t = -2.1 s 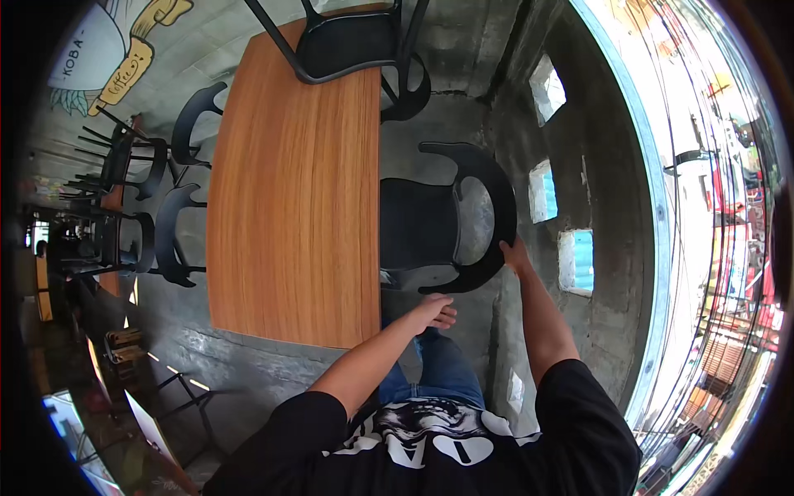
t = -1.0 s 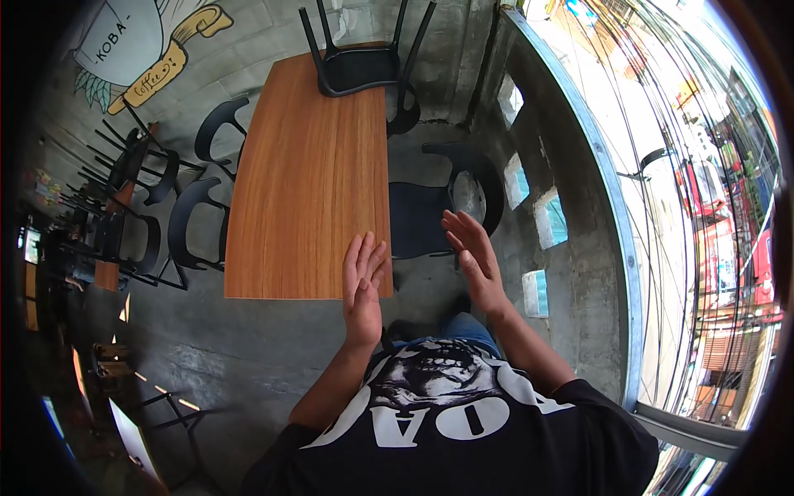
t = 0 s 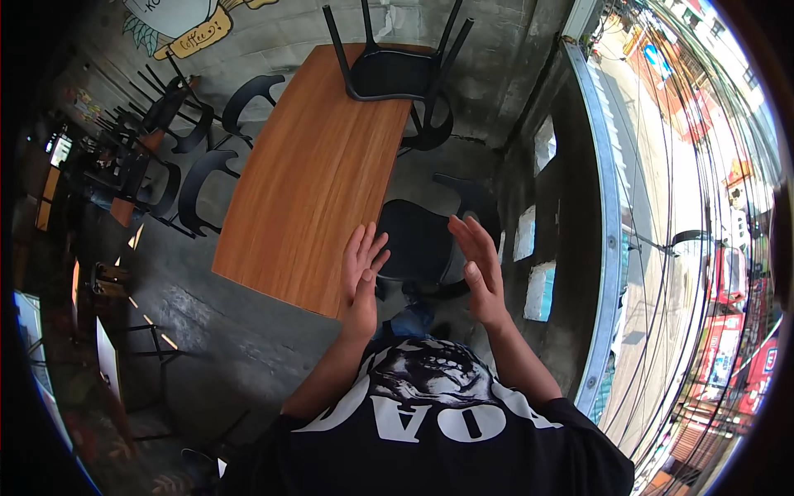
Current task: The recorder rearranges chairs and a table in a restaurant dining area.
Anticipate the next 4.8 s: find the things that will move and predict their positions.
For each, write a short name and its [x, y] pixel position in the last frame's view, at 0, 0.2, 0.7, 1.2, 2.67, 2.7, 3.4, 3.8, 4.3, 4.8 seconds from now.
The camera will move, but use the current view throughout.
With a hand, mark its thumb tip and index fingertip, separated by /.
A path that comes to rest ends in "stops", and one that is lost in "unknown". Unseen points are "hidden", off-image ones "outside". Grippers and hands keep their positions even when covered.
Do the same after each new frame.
black plastic chair: [395, 76] [395, 76] [395, 76] [395, 76] [415, 78] [428, 76] [446, 97] [427, 70] [379, 61] [469, 29]
left hand: [366, 268]/[361, 227] [363, 223]/[361, 191] [361, 151]/[362, 134] [363, 101]/[344, 95] [305, 5]/[319, 1] [299, 6]/outside [344, 129]/[355, 133] [358, 103]/[321, 108] [290, 71]/[267, 68] [368, 11]/[353, 15]

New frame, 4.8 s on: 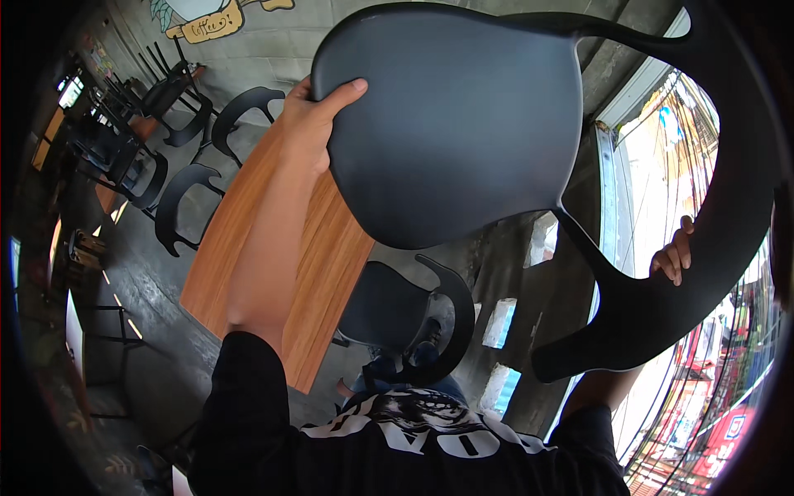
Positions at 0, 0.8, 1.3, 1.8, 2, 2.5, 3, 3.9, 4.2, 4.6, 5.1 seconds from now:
black plastic chair: [496, 149] [523, 165] [518, 180] [472, 187] [461, 182] [446, 171] [431, 203] [435, 212] stops
left hand: [363, 82]/[347, 76] [435, 94]/[428, 98] [445, 125]/[437, 134] [354, 196]/[334, 183] [364, 215]/[345, 198] [359, 216]/[340, 199] [356, 218]/[337, 201] [370, 225]/[354, 211] [380, 340]/[385, 322] [311, 403]/[312, 355] [236, 481]/[236, 448]
right hand: [705, 226]/[693, 231] [653, 209]/[648, 217] [632, 195]/[628, 204] [540, 172]/[541, 181] [520, 166]/[524, 172] [493, 170]/[491, 175] [481, 227]/[480, 229] [508, 285]/[496, 281] [461, 337]/[442, 321] [460, 404]/[439, 367] [351, 464]/[317, 431]

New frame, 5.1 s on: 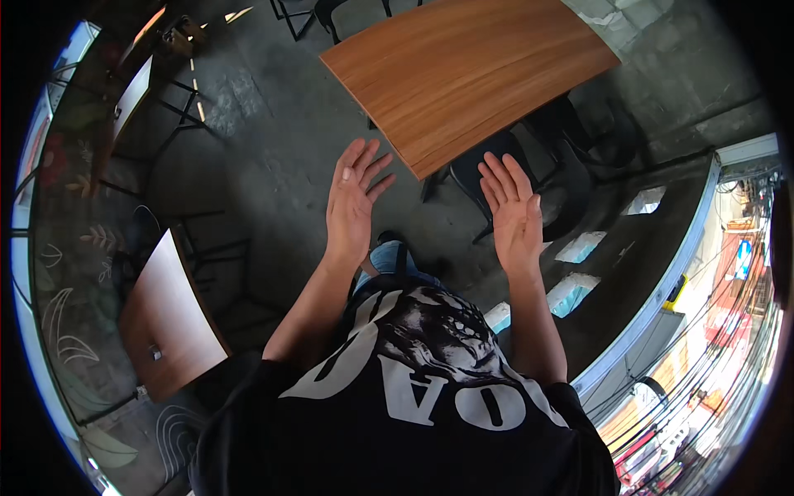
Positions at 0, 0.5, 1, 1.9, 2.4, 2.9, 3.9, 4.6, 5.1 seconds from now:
left hand: [343, 166]/[365, 139] [217, 270]/[224, 237] [187, 354]/[184, 331] [138, 286]/[141, 276] [121, 262]/[127, 254] [118, 247]/[127, 243] [107, 225]/[115, 232] [116, 237]/[124, 242] [133, 212]/[142, 218]
right hand: [542, 193]/[505, 155] [343, 221]/[312, 200] [208, 286]/[207, 279] [143, 196]/[147, 212] [123, 193]/[130, 207] [116, 188]/[124, 202] [107, 177]/[112, 193] [156, 214]/[173, 210] [178, 228]/[181, 228]

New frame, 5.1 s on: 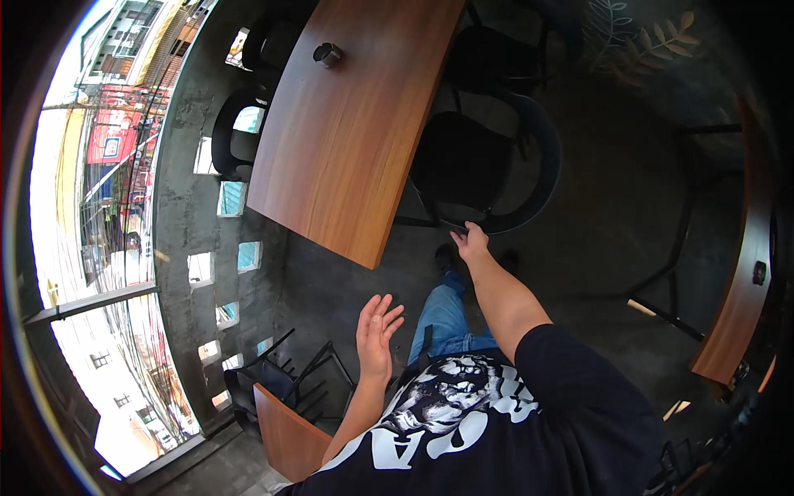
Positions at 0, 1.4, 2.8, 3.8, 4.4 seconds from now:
black plastic chair: [474, 161] [519, 211] [520, 273] [486, 365] [521, 415]
left hand: [376, 314]/[379, 296] [406, 275]/[407, 258] [398, 247]/[431, 254] [398, 369]/[404, 356] [434, 423]/[439, 409]
right hand: [465, 222]/[465, 222] [557, 213]/[564, 216] [615, 299]/[610, 292] [594, 370]/[592, 360] [610, 412]/[611, 402]

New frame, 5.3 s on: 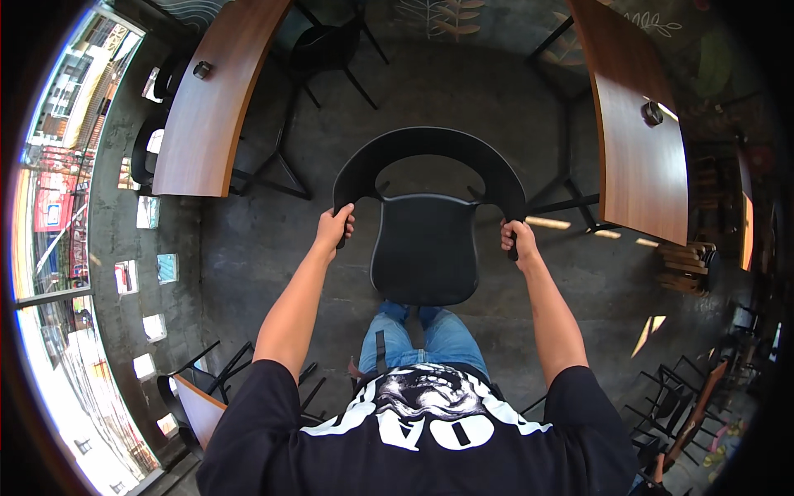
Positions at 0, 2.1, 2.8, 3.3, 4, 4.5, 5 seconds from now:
black plastic chair: [426, 229] [441, 196] stops
left hand: [351, 207]/[350, 215] [246, 385]/[228, 332] [191, 389]/[184, 351] [161, 347]/[159, 314] [139, 229]/[151, 201] [148, 153]/[164, 132] [160, 108]/[180, 91]

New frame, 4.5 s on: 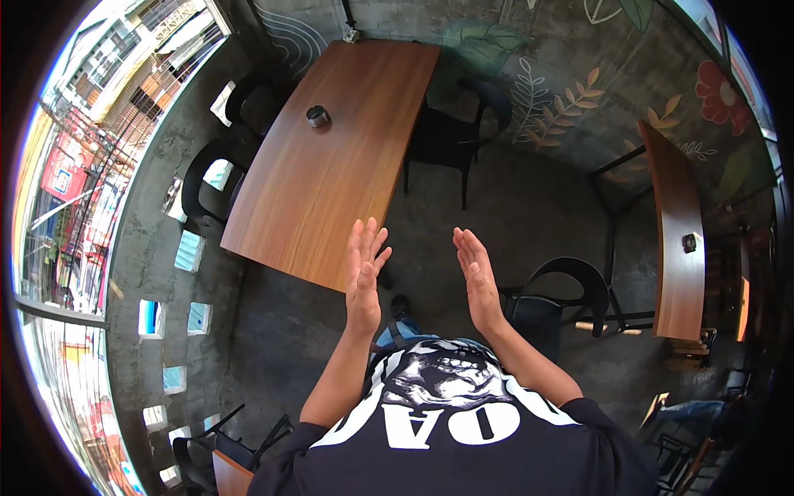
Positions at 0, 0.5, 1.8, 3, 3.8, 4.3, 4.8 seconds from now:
black plastic chair: [449, 134] [449, 134] [449, 134] [455, 136] [493, 132] [509, 116] [522, 111]
left hand: [365, 263]/[361, 223] [365, 187]/[372, 164] [446, 73]/[439, 73] [422, 92]/[416, 95] [430, 94]/[425, 93] [475, 52]/[476, 70] [477, 44]/[477, 61]
right hand: [475, 264]/[467, 231] [462, 198]/[459, 178] [501, 101]/[495, 97] [454, 162]/[453, 162] [524, 127]/[523, 133] [560, 147]/[561, 146] [594, 126]/[578, 130]

